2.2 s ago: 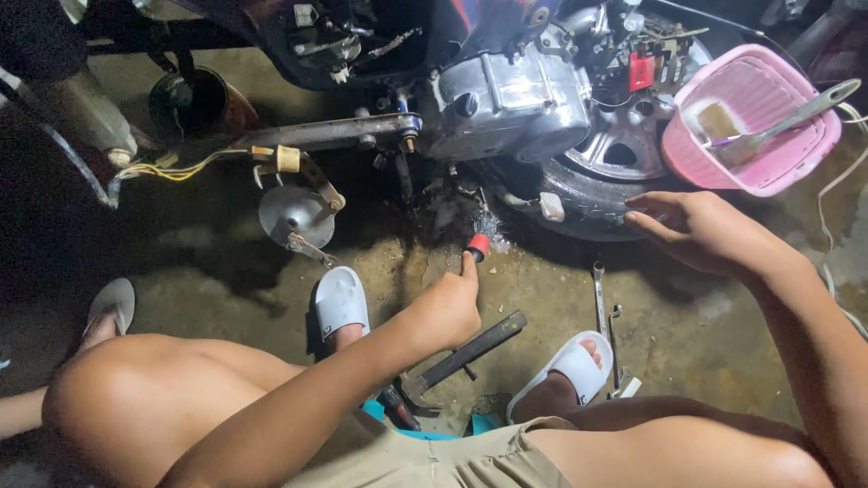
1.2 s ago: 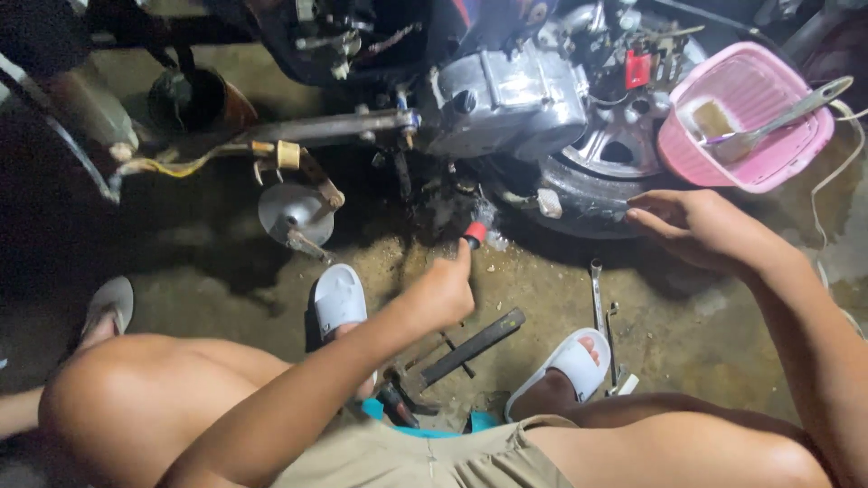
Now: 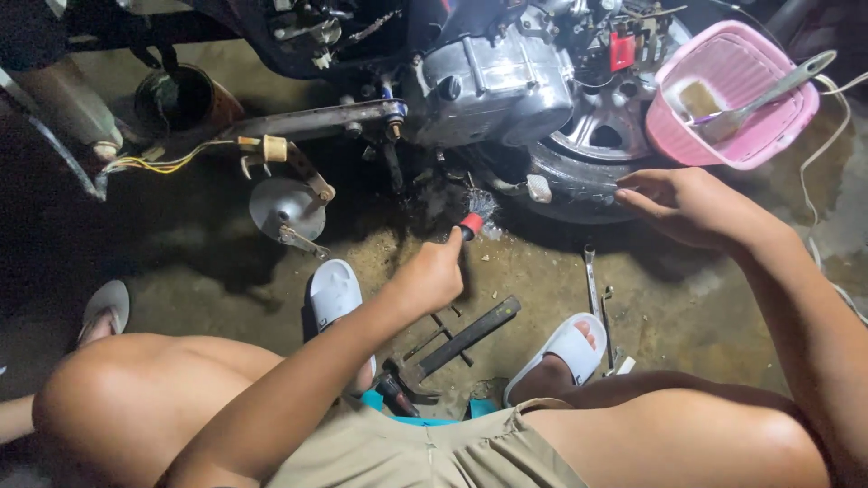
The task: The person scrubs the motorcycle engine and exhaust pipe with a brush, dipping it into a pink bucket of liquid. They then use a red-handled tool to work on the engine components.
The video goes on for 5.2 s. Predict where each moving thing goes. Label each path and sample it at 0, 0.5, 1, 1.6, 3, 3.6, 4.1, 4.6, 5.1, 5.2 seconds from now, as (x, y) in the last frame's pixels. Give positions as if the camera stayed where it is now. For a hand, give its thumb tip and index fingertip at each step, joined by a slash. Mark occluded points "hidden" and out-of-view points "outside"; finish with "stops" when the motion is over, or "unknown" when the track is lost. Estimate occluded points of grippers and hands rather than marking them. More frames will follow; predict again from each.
black-handled brush with red collar: (462, 236) (441, 137) (495, 172) (510, 227) (507, 220) (503, 213) (503, 190) (470, 177) (477, 168) (477, 169)
left hand: (446, 264)/(455, 227) (409, 195)/(418, 151) (518, 204)/(488, 228) (413, 201)/(418, 195) (428, 180)/(438, 166) (405, 169)/(409, 155) (372, 153)/(381, 136) (348, 157)/(354, 149) stops
right hand: (619, 200)/(621, 194) (557, 211)/(541, 176) (508, 228)/(499, 207) (512, 224)/(501, 226) (506, 226)/(497, 221) (503, 216)/(493, 211) (492, 188)/(487, 176) (464, 182)/(463, 175) (476, 169)/(472, 167) (478, 169)/(475, 165)

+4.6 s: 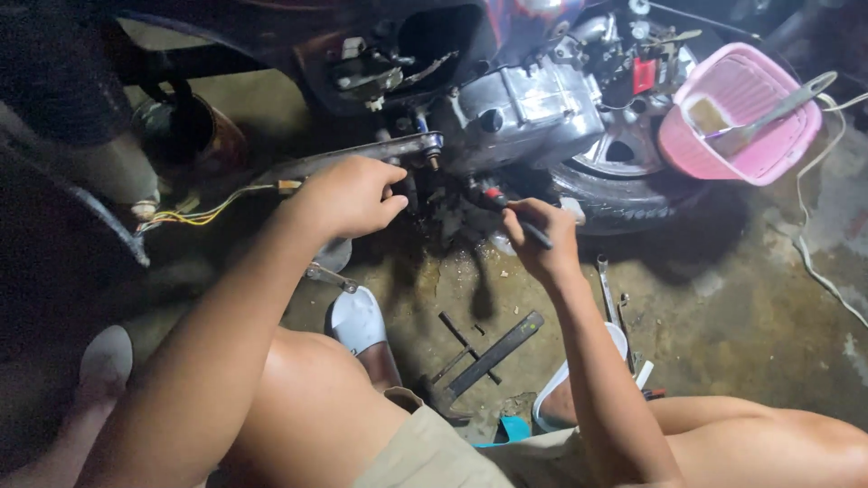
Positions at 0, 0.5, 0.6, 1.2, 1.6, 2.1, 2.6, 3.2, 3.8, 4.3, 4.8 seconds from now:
black-handled brush with red collar: (511, 211) (521, 203) (521, 205) (504, 217) (487, 240) (490, 237) (518, 223) (512, 229) (514, 214) stops
left hand: (399, 202)/(398, 191) (398, 206)/(397, 196) (398, 206)/(397, 195) (395, 201)/(394, 183) (397, 203)/(397, 190) (401, 201)/(402, 187) (397, 197)/(397, 176) (388, 203)/(386, 180) stops
right hand: (506, 217)/(504, 209) (519, 204)/(515, 202) (523, 205)/(519, 201) (505, 211)/(499, 216) (491, 238)/(483, 240) (497, 233)/(488, 239) (528, 216)/(515, 226) (521, 222)/(506, 231) (523, 204)/(516, 215) (512, 218)/(512, 212) (508, 218)/(508, 211)

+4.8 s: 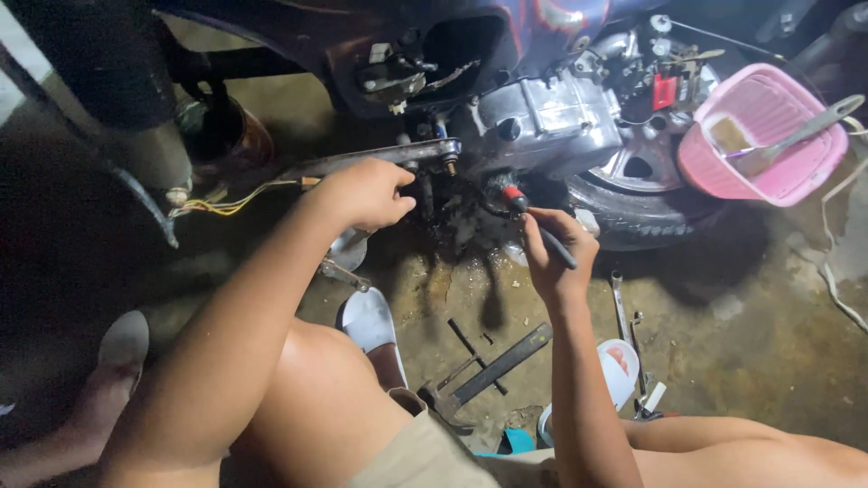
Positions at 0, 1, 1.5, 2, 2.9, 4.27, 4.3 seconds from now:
black-handled brush with red collar: (532, 220) (497, 233) (506, 237) (496, 239) (536, 218) (822, 118) (830, 116)
left hand: (406, 196)/(405, 176) (408, 195)/(408, 173) (397, 199)/(397, 175) (410, 200)/(410, 178) (418, 202)/(415, 180) (513, 192)/(511, 171) (515, 191)/(513, 170)
right hand: (523, 219)/(523, 212) (514, 232)/(497, 226) (514, 228)/(498, 226) (511, 239)/(493, 229) (536, 213)/(532, 212) (824, 95)/(824, 104) (833, 97)/(826, 107)

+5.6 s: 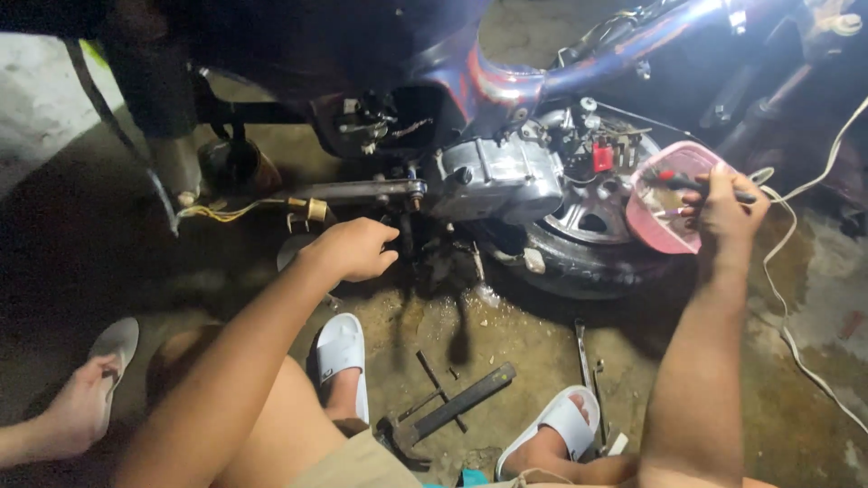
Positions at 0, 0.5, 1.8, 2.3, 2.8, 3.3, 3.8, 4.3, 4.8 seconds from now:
black-handled brush with red collar: (696, 186) (487, 236) (476, 222) (476, 220) (468, 221) (464, 225) (463, 225) (458, 228) (458, 231)
left hand: (393, 252)/(396, 231) (413, 263)/(411, 251) stops
right hand: (717, 166)/(694, 179) (492, 230)/(483, 226) (482, 222)/(484, 237) (481, 216)/(480, 238) (473, 216)/(471, 238) (469, 220)/(470, 240) (471, 223)/(474, 242) (462, 222)/(465, 242) (463, 225)/(466, 243)

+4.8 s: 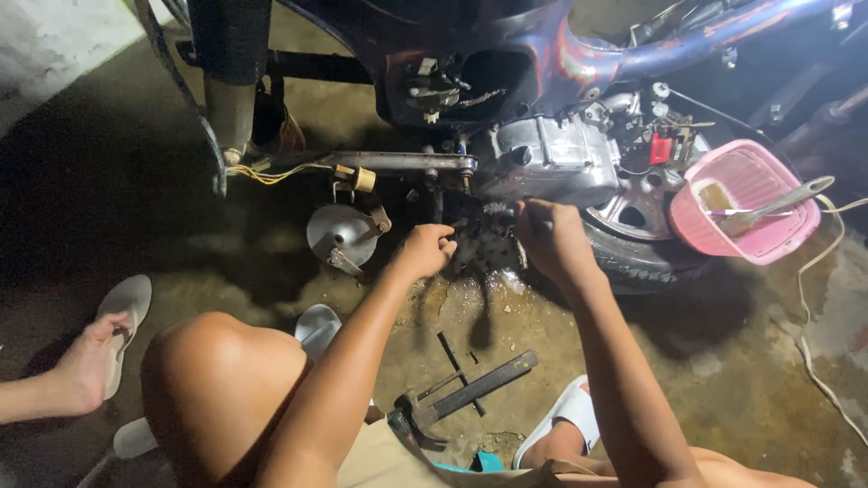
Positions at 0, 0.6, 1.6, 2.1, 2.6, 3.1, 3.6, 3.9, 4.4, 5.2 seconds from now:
black-handled brush with red collar: (515, 213) (523, 211) (526, 206) (527, 211) (526, 212) (528, 211) (519, 212) (522, 209) (486, 245) (456, 242)
left hand: (455, 244)/(454, 231) (454, 244)/(453, 232) (453, 244)/(451, 232) (453, 246)/(451, 234) (452, 246)/(451, 233) (450, 245)/(449, 233) (452, 244)/(450, 232) (451, 244)/(449, 231) (455, 217)/(462, 251) (454, 249)/(454, 238)
right hand: (523, 207)/(521, 226) (534, 203)/(532, 225) (539, 198)/(534, 221) (537, 201)/(535, 227) (537, 199)/(533, 223) (536, 197)/(533, 222) (527, 200)/(524, 221) (530, 200)/(530, 223) (473, 266)/(472, 253) (452, 331)/(463, 310)

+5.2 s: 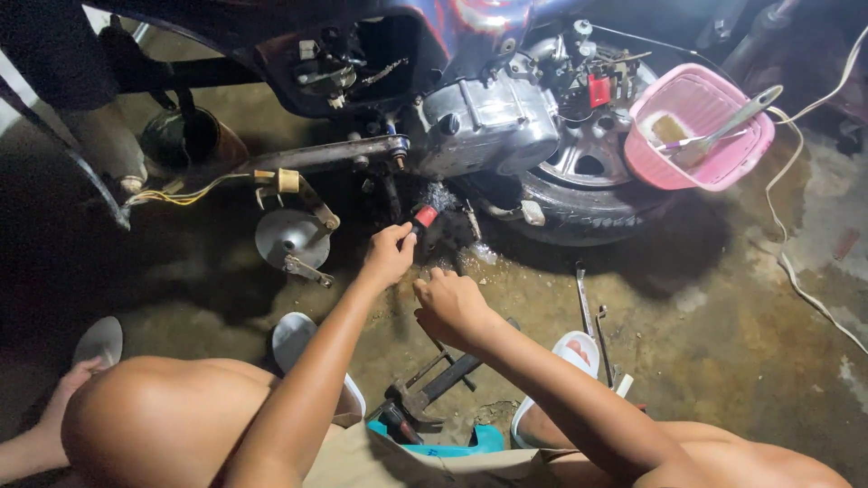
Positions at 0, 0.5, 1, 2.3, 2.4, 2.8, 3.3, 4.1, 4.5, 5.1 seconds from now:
black-handled brush with red collar: (414, 229) (414, 230) (402, 224) (408, 218) (408, 223) (401, 224) (404, 223) (397, 217) (394, 230) (401, 206)
left hand: (413, 236)/(412, 225) (413, 238)/(413, 225) (401, 234)/(400, 221) (406, 227)/(404, 213) (407, 230)/(404, 217) (397, 232)/(395, 218) (401, 231)/(401, 217) (395, 226)/(394, 212) (395, 238)/(394, 226) (396, 219)/(395, 204)
right hand: (418, 319)/(427, 296) (418, 320)/(429, 300) (421, 322)/(430, 304) (416, 323)/(424, 303) (416, 322)/(424, 303) (414, 324)/(423, 305) (413, 324)/(419, 305) (406, 323)/(413, 303) (403, 324)/(409, 305) (402, 318)/(408, 298)

